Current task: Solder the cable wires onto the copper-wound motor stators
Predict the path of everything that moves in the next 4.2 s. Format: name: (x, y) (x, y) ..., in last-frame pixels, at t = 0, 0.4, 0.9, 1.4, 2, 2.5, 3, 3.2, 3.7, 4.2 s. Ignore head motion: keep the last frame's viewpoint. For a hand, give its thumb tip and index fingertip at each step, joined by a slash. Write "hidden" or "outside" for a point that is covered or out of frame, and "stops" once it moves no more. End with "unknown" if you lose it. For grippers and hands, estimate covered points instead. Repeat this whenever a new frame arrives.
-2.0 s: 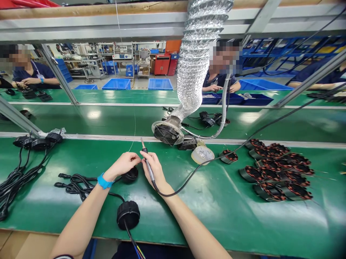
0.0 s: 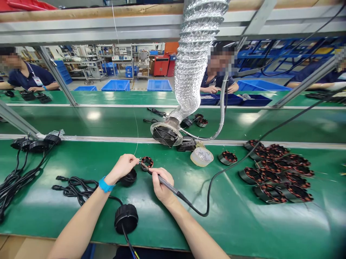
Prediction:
soldering iron: (162, 181) (163, 181) (166, 178) (167, 178) (152, 169) (153, 167) (153, 168) (153, 168) (163, 177) (230, 170)
copper-wound stator: (146, 163) (146, 163) (146, 163) (146, 163) (145, 164) (147, 165) (148, 165) (148, 165) (136, 159) (124, 144)
black cable with round cap: (128, 178) (128, 178) (128, 178) (128, 178) (128, 178) (123, 173) (126, 175) (128, 174) (120, 161) hidden
thin solder wire: (137, 137) (138, 137) (137, 136) (137, 136) (138, 136) (133, 136) (136, 138) (142, 135) (136, 132) (116, 135)
left hand: (139, 159)/(137, 166) (139, 159)/(137, 165) (139, 158)/(137, 165) (139, 158)/(137, 165) (140, 157)/(137, 165) (137, 164)/(131, 164) (140, 160)/(133, 163) (143, 156)/(138, 161) (133, 147)/(126, 151) (123, 165)/(122, 165)
right hand: (155, 171)/(148, 171) (155, 171)/(149, 171) (157, 169)/(151, 168) (158, 169)/(153, 168) (143, 167)/(146, 154) (145, 168)/(147, 154) (145, 169)/(148, 155) (144, 170)/(147, 155) (156, 172)/(156, 160) (230, 165)/(225, 156)

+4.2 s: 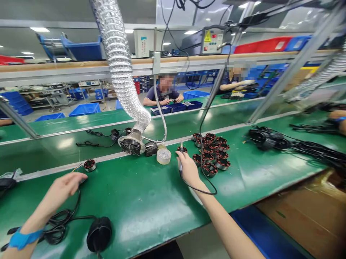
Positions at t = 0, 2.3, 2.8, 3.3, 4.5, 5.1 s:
soldering iron: (181, 162) hidden hidden (127, 180) (126, 181) (127, 176)
copper-wound stator: (182, 151) hidden hidden (119, 180) (120, 181) (121, 184)
black cable with round cap: (99, 234) (99, 234) (99, 234) (99, 234) (106, 195) (107, 204)
thin solder wire: (79, 158) hidden hidden hidden (103, 154) (111, 153)

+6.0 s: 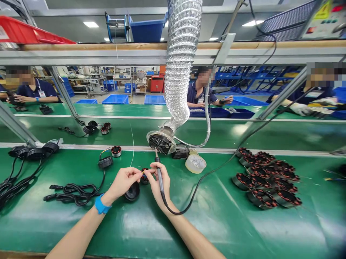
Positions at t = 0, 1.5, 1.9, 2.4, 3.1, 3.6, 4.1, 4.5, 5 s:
soldering iron: (159, 175) (154, 176) (154, 177) (161, 172) (161, 175) (163, 173) (153, 172) (146, 171) (148, 172)
black cable with round cap: (132, 191) (130, 196) (129, 197) (127, 185) (128, 186) stops
thin solder wire: (134, 147) (133, 149) (135, 148) (128, 144) stops
left hand: (143, 173)/(143, 178) (145, 178)/(142, 185) (144, 174)/(143, 179) (138, 165)/(137, 169) stops
right hand: (146, 170)/(151, 166) (146, 173)/(145, 168) (145, 172)/(145, 168) (152, 166)/(149, 161) (151, 168)/(146, 169) (154, 166)/(149, 167) (147, 167)/(143, 161) (142, 167)/(136, 160) (143, 169)/(138, 162)

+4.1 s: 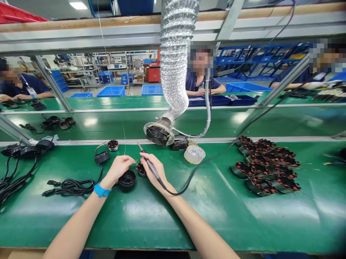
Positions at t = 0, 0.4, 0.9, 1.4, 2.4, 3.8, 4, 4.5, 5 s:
soldering iron: (151, 165) (144, 164) (145, 166) (147, 163) (160, 167) (153, 168) (148, 167) (143, 166) (143, 167)
right hand: (144, 161)/(140, 155) (139, 160)/(133, 154) (140, 163)/(135, 156) (140, 163)/(138, 153) (152, 161)/(146, 163) (145, 160)/(142, 156) (142, 162)/(138, 154) (139, 164)/(134, 156) (140, 166)/(134, 158)

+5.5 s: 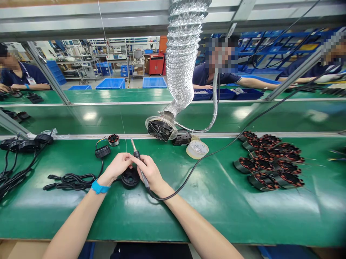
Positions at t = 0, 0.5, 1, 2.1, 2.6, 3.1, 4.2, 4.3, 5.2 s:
soldering iron: (140, 165) (148, 165) (150, 164) (163, 175) (165, 171) (159, 169) (152, 157) (152, 157) (156, 160)
copper-wound stator: hidden (142, 164) (142, 162) (143, 163) (143, 163) (143, 163) (148, 157) stops
right hand: (140, 164)/(130, 157) (143, 162)/(139, 155) (145, 161)/(142, 154) (151, 167)/(147, 169) (153, 164)/(149, 166) (151, 161)/(146, 159) (149, 161)/(144, 148) (150, 160)/(144, 148) (146, 162)/(147, 147)

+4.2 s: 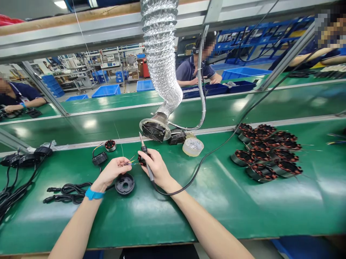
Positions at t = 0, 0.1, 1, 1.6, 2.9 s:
left hand: (133, 167)/(130, 166) (133, 165)/(129, 165) (132, 164)/(130, 168) (133, 165)/(132, 166) (138, 160)/(136, 165)

